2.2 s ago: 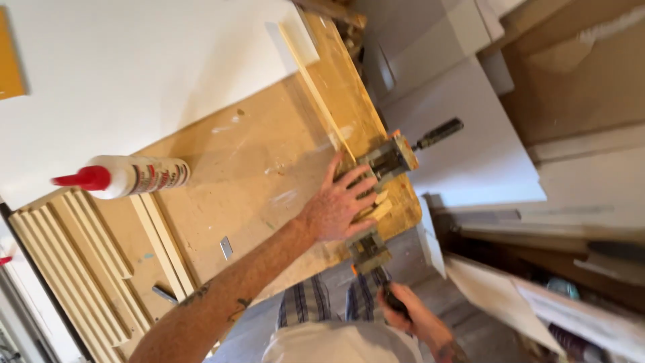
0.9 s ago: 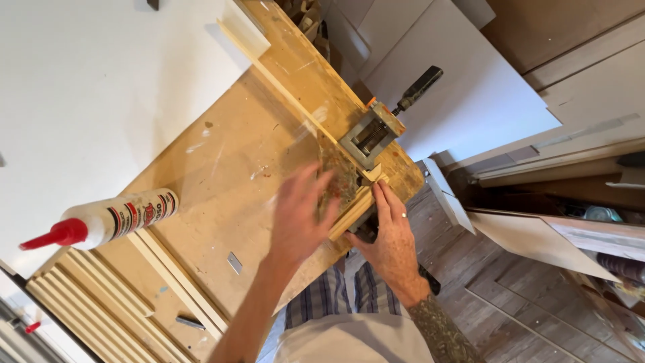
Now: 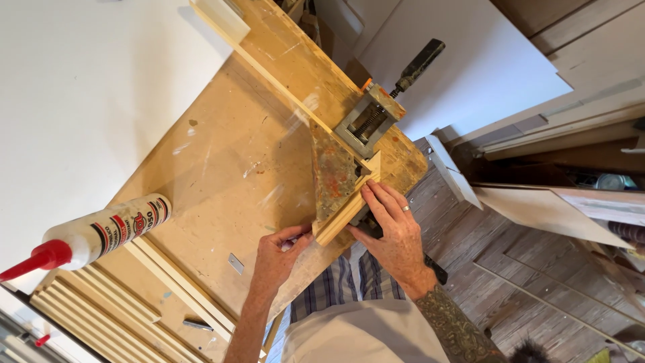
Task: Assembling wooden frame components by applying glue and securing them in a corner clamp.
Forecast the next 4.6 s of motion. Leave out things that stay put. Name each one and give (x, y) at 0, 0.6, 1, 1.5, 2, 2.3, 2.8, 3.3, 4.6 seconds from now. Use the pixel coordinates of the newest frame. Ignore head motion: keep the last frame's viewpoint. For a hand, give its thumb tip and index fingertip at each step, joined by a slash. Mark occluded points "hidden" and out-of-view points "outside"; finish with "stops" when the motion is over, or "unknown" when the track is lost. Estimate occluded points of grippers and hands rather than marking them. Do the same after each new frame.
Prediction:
right hand: (349, 224)/(364, 188) (352, 223)/(368, 185) (380, 186)/(382, 172) (373, 166)/(377, 158) (371, 167)/(376, 159) (377, 175)/(381, 170) (343, 223)/(366, 187) (347, 223)/(370, 177) (346, 226)/(369, 177)

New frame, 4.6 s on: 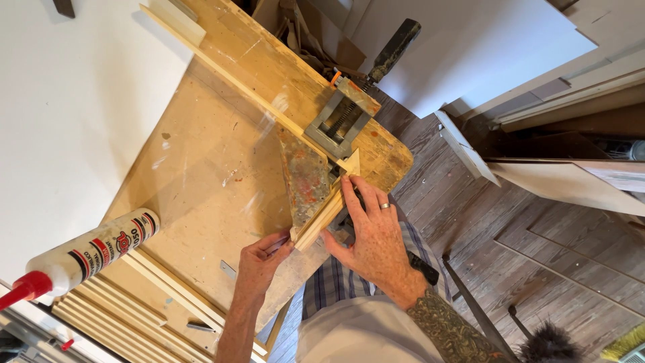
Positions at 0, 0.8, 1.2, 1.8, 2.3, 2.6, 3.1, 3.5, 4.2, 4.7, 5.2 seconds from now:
short wooden frame strip: (319, 215) (313, 215) (314, 215) (313, 213) (319, 209) (320, 210) (339, 192) (325, 208) (318, 213) (310, 218) (307, 216)
left hand: (293, 245)/(290, 231) (289, 247)/(286, 232) (289, 247)/(287, 233) (288, 245)/(287, 232) (293, 243)/(291, 230) (295, 242)/(293, 228) (338, 197)/(351, 173) (342, 199)/(349, 175) (339, 198)/(347, 175) stops
right hand: (324, 231)/(344, 179) (303, 256)/(342, 185) (303, 256)/(343, 182) (304, 255)/(344, 180) (349, 179)/(357, 167) (344, 171)/(350, 162) (346, 174)/(349, 159) (354, 165)/(351, 154) (406, 275)/(414, 249) (294, 253)/(302, 235) (295, 247)/(299, 235)

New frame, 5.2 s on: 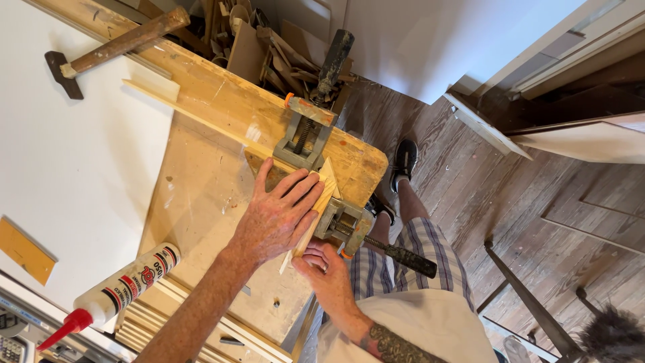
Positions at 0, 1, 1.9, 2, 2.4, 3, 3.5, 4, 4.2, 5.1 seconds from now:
black clamp screw handle: (414, 262) (415, 262) (407, 252) (409, 255) (405, 252) (397, 249) (413, 264) (403, 248) (405, 252) (416, 278)
black clamp screw handle: (335, 58) (335, 58) (335, 58) (335, 58) (335, 58) (335, 58) (340, 69) (349, 62) (346, 61) (345, 77)
short wooden frame strip: (304, 230) (309, 228) (312, 232) (313, 232) (329, 202) (325, 197) (310, 232) stops
left hand: (317, 211)/(322, 188) (322, 213)/(325, 188) (326, 212)/(329, 187) (326, 211)/(328, 185) (329, 210)/(327, 181) (326, 215)/(327, 183) (415, 255)/(411, 252) (413, 226)/(427, 244) (414, 227)/(425, 234) (293, 349)/(290, 339)
right hand: (295, 262)/(301, 248) (415, 248)/(401, 275) (389, 261)/(420, 274) (389, 263)/(405, 253) (397, 263)/(423, 270) (384, 270)/(410, 272) (378, 110)/(340, 76) (352, 79)/(366, 55) (351, 75)/(368, 55) outside/(271, 360)

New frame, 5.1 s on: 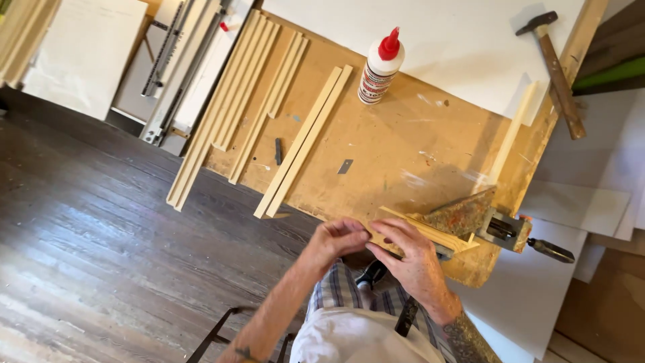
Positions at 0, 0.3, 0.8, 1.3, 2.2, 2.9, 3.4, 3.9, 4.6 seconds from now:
short wooden frame strip: (428, 229) (428, 229) (428, 229) (428, 229) (428, 229) (428, 229) (428, 229) (428, 229) (412, 220)
small metal nail: hidden (364, 249) (363, 254) (365, 255) (393, 244) (440, 276) (501, 327) (510, 293) (475, 242)
left hand: (363, 236)/(363, 230) (362, 253)/(364, 244) (363, 253)/(364, 250) (364, 258)/(369, 252) (333, 202)/(332, 197) (441, 284)/(442, 286) (510, 332)/(508, 341) (429, 326)/(425, 326) (473, 243)/(467, 247)
right hand: (371, 247)/(372, 226) (364, 255)/(360, 243) (362, 261)/(358, 250) (364, 266)/(363, 254) (398, 245)/(393, 250) (438, 265)/(441, 283) (491, 315)/(500, 332) (518, 301)/(509, 294) (478, 241)/(478, 239)

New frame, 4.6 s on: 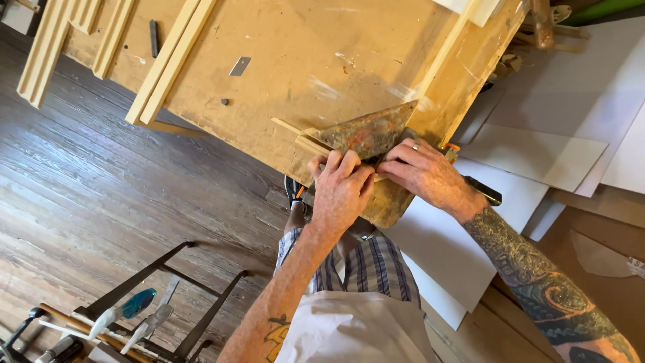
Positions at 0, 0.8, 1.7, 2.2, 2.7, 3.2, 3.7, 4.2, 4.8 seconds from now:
wooden-handled hammer: (542, 22) outside (417, 249) (412, 247) (402, 238) (401, 240) (425, 248) (429, 268) (409, 249)
left hand: (373, 171)/(366, 176) (373, 173)/(367, 174) (369, 179)/(364, 178) (366, 179)/(365, 178) (366, 179)/(367, 176) (364, 180)/(365, 180) (367, 183)/(366, 176) (384, 187)/(383, 129) (373, 188)/(383, 132)
right hand: (380, 170)/(381, 168) outside (412, 297)/(412, 286) (409, 291)/(411, 280) (404, 284)/(409, 271) (404, 286)/(410, 272) (420, 305)/(419, 289) (419, 329)/(422, 309) (396, 294)/(395, 297)

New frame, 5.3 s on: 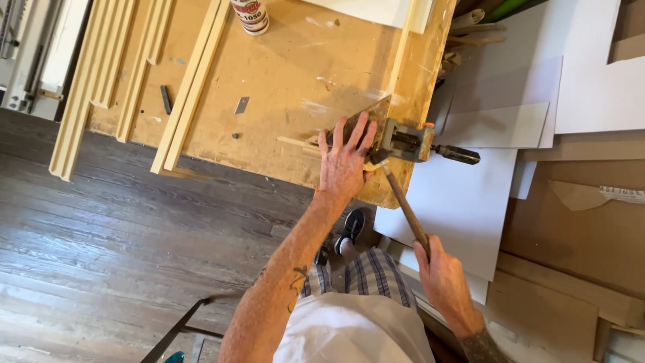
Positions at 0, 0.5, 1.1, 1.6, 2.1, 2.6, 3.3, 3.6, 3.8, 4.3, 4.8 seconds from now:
wooden-handled hammer: (403, 204) (429, 200) (421, 201) (429, 194) outside outside outside stops
black clamp screw handle: (322, 255) (322, 255) (322, 255) (322, 255) (325, 248) (327, 242) (329, 244) (328, 239) (326, 249) (332, 258) (327, 257)
black clamp screw handle: (459, 154) (459, 154) (459, 154) (459, 154) (459, 154) (459, 154) (442, 151) (447, 152) (460, 157) stops
short wooden frame strip: (311, 147) (313, 149) (311, 148) (311, 149) (328, 154) (333, 158) stops
left hand: (374, 174)/(372, 122) (375, 172)/(374, 122) (376, 174)/(373, 122) (379, 172)/(374, 120) (365, 182)/(379, 157) (349, 231)/(324, 228) (351, 242)/(333, 252) (348, 237)/(331, 240) (339, 249)/(321, 244) (333, 248)/(329, 246) (336, 259)/(338, 254)
right hand: (419, 246)/(424, 253) (435, 248)/(437, 251) (425, 244)/(430, 248) (435, 241)/(439, 247) (505, 100)/(504, 99) (470, 13)/outside (438, 157)/(446, 157) (437, 159)/(443, 152) (464, 138)/(455, 170) (461, 154)/(458, 148) (460, 162)/(465, 152)

